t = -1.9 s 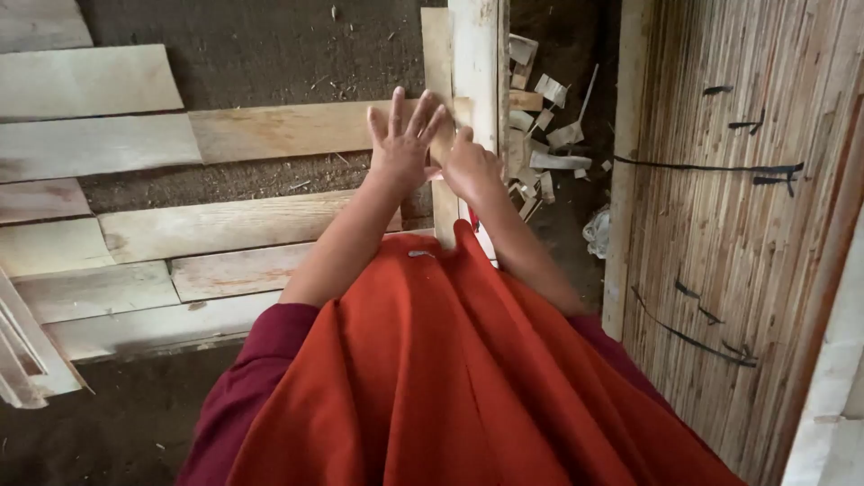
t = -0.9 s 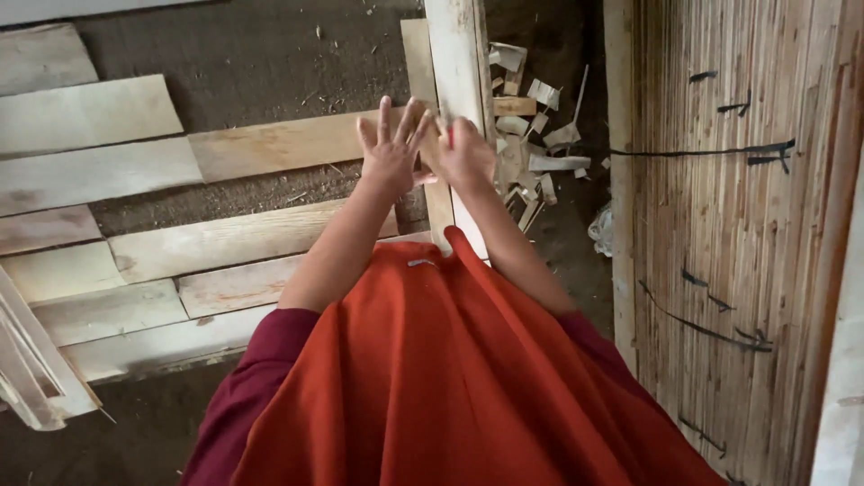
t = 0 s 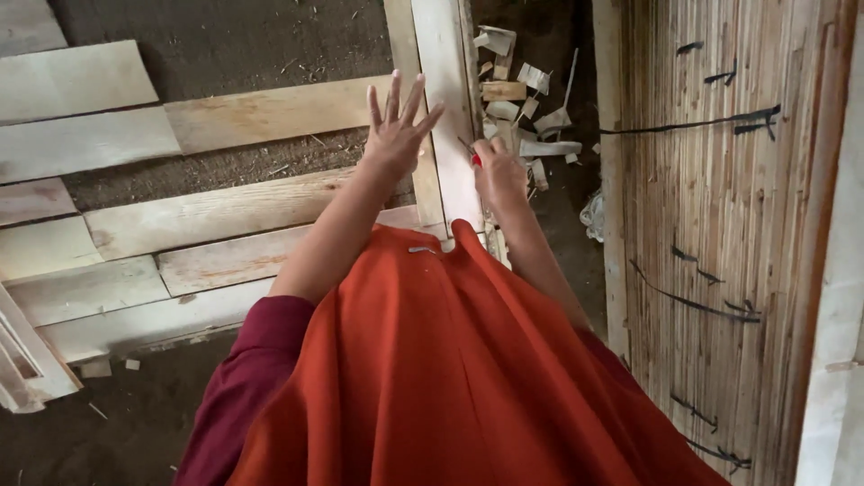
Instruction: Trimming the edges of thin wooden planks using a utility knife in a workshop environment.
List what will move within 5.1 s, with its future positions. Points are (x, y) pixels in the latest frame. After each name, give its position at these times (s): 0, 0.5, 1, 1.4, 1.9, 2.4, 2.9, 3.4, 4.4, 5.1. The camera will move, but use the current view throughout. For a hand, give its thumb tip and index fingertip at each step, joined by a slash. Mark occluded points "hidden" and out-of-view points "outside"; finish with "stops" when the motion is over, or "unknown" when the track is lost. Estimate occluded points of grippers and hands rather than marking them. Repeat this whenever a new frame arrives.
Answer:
red utility knife: (475, 159) (456, 158) (422, 179) (413, 183) (457, 153) (392, 165) (354, 189) (312, 221) (34, 300) (3, 311)
narrow tan wooden strip: (416, 108) (416, 108) (413, 108) (410, 94) (427, 87) (322, 101) (255, 141) (245, 205) (240, 214) (240, 214)
left hand: (392, 147)/(446, 104) (396, 143)/(387, 97) (371, 143)/(355, 107) (371, 147)/(356, 108) (357, 142)/(337, 106) (343, 142)/(343, 139) (297, 192)/(289, 182) (215, 236)/(194, 229) outside outside
right hand: (480, 169)/(475, 148) (445, 164)/(454, 161) (415, 184)/(429, 162) (437, 189)/(420, 172) (445, 157)/(442, 142) (364, 166)/(381, 150) (341, 210)/(344, 177) (312, 250)/(306, 214) (13, 318)/(12, 307) outside

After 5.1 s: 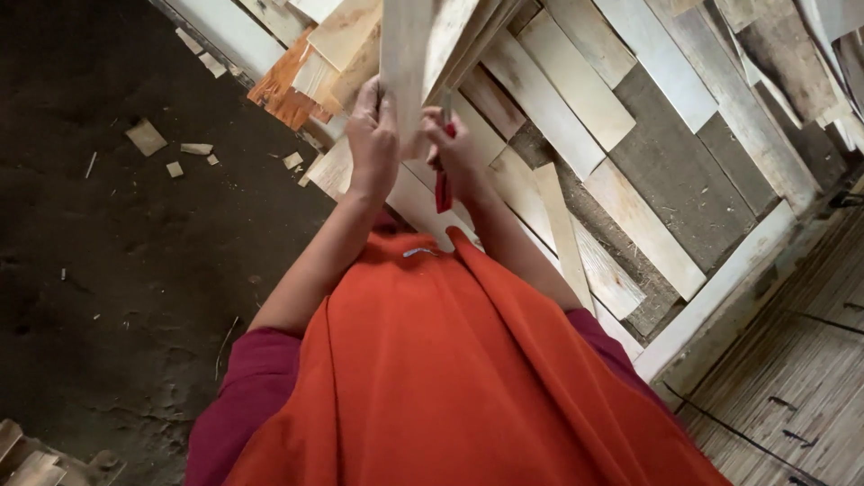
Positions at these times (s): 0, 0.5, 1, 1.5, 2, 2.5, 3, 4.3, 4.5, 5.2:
red utility knife: (445, 146) (553, 178) (706, 298) (715, 304) (714, 262) (703, 232) (698, 227) (704, 244) (692, 257) (584, 300)
pale grey thin plank: (405, 47) (521, 85) (639, 172) (692, 215) (700, 234) (688, 209) (684, 202) (684, 202) (686, 207) (695, 215)
left hand: (391, 96)/(400, 78) (502, 139)/(504, 127) (635, 225)/(626, 209) (668, 319)/(669, 318) (668, 251)/(676, 244) (671, 215)/(682, 184) (669, 209)/(684, 179) (669, 209)/(675, 180) (665, 211)/(669, 181) (602, 254)/(637, 243)
right hand: (422, 125)/(422, 115) (525, 160)/(529, 144) (699, 276)/(699, 267) (680, 298)/(745, 275) (687, 268)/(731, 241) (683, 242)/(711, 211) (680, 237)/(707, 204) (692, 244)/(714, 225) (689, 255)/(693, 243) (574, 301)/(588, 289)

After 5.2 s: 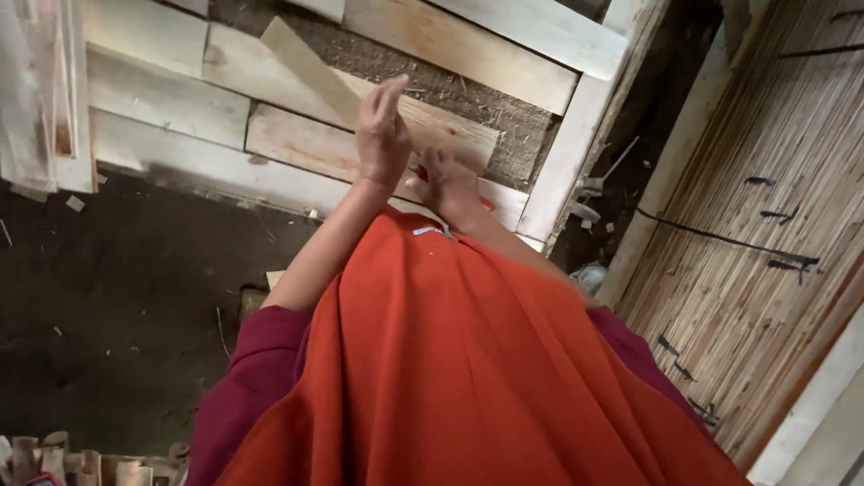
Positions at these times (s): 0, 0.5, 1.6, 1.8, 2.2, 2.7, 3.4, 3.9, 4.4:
red utility knife: (424, 174) hidden (556, 150) (553, 155) (554, 154) (555, 155) (552, 154) (553, 153) (592, 112)
narrow tan wooden strip: (354, 108) (371, 103) (562, 80) (562, 81) (560, 84) (561, 88) (558, 89) (559, 84) (553, 82)
left hand: (385, 114)/(407, 80) (440, 143)/(461, 118) (573, 76)/(583, 34) (571, 75)/(581, 34) (571, 75)/(580, 35) (569, 81)/(583, 40) (566, 86)/(579, 43) (560, 84)/(577, 43) (556, 86)/(573, 45)
right hand: (409, 181)/(426, 158) (435, 173)/(435, 163) (543, 139)/(553, 132) (543, 145)/(551, 135) (544, 144)/(553, 134) (543, 143)/(558, 132) (543, 149)/(557, 132) (544, 145)/(556, 136) (598, 92)/(606, 90)

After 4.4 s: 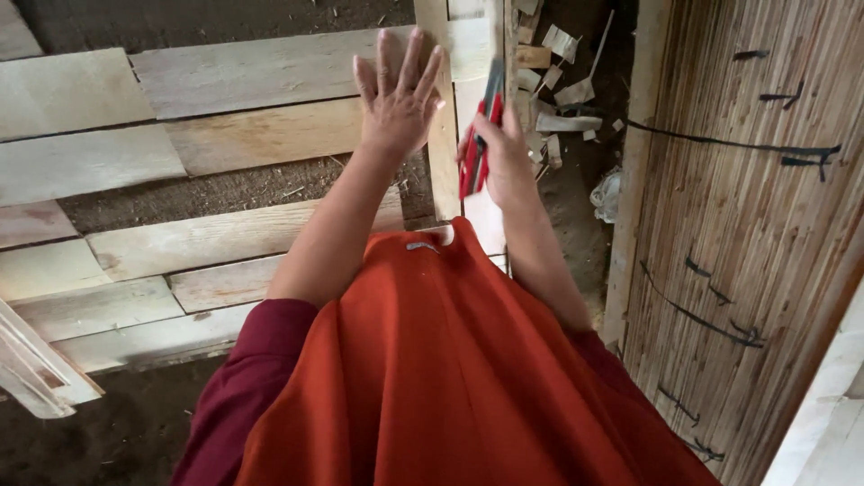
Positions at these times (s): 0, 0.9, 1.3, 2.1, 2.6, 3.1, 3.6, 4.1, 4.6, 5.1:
red utility knife: (481, 132) (487, 100) (489, 91) (461, 60) (457, 56) (455, 57) (454, 58) (455, 65) (455, 85) (463, 47)
right hand: (472, 119)/(490, 93) (459, 121)/(492, 88) (458, 118)/(502, 74) (442, 90)/(476, 36) (449, 85)/(472, 30) (442, 85)/(468, 30) (456, 103)/(468, 48) (458, 115)/(470, 60) (470, 144)/(471, 84) (456, 92)/(478, 38)

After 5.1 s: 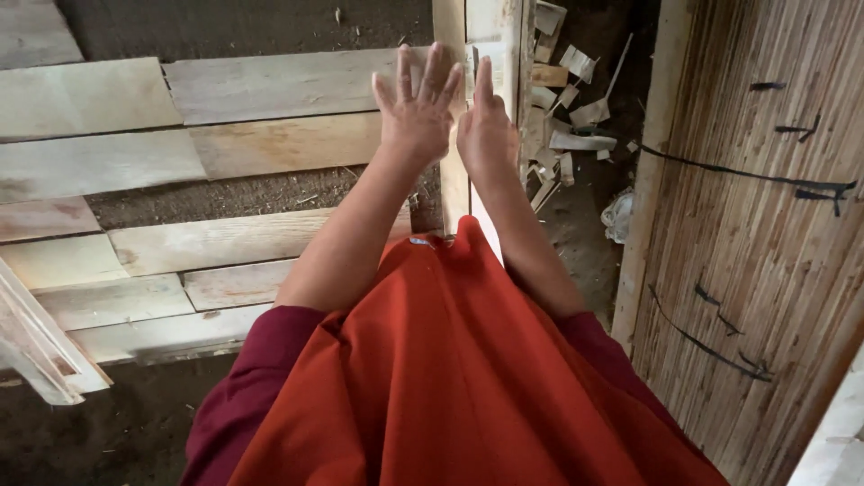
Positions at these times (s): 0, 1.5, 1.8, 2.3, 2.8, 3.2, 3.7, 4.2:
red utility knife: (477, 68) (470, 93) (471, 100) (511, 76) (473, 69) (471, 98) (461, 128) (483, 91)
left hand: (449, 112)/(457, 66) (445, 112)/(458, 61) (446, 115)/(459, 62) (453, 115)/(458, 63) (449, 113)/(455, 65) (445, 116)/(456, 65) (453, 132)/(450, 64) (449, 117)/(455, 66)
right hand: (467, 110)/(491, 60) (475, 144)/(483, 88) (477, 154)/(484, 94) (499, 89)/(521, 74) (460, 71)/(470, 68) (461, 96)/(465, 95) (444, 119)/(458, 103) (480, 129)/(499, 94)

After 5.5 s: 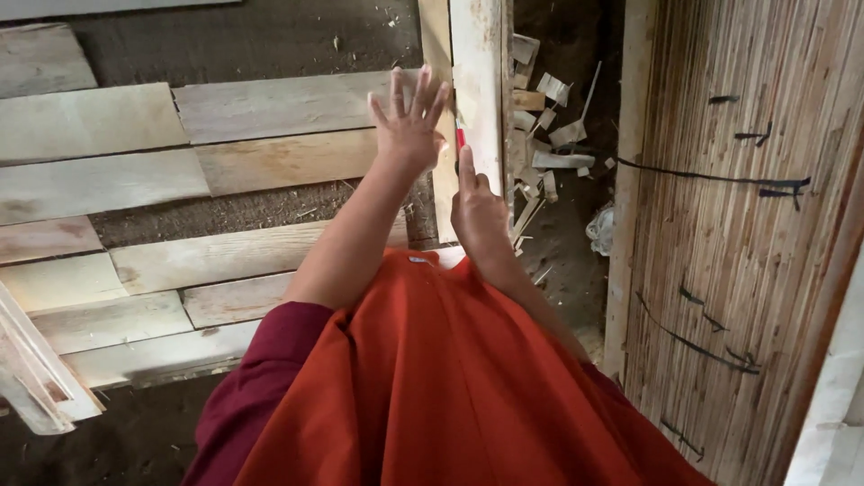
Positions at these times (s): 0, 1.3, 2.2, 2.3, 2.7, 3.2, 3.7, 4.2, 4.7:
red utility knife: (460, 139) (475, 114) (482, 59) (529, 54) (464, 121) (474, 123) (426, 160) (411, 166) (466, 143)
narrow tan wooden strip: (441, 119) (441, 122) (444, 120) (444, 118) (444, 119) (444, 122) (443, 115) (417, 90) (407, 113)
left hand: (441, 133)/(443, 84) (439, 135)/(446, 87) (443, 135)/(444, 85) (446, 135)/(445, 86) (442, 135)/(446, 85) (443, 136)/(445, 83) (401, 134)/(403, 80) (402, 138)/(392, 67) (436, 126)/(429, 88)
right hand: (478, 204)/(468, 147) (467, 134)/(471, 130) (478, 64)/(485, 69) (515, 63)/(535, 61) (458, 134)/(475, 142) (467, 141)/(477, 139) (425, 175)/(450, 163) (432, 172)/(436, 168) (455, 164)/(471, 147)

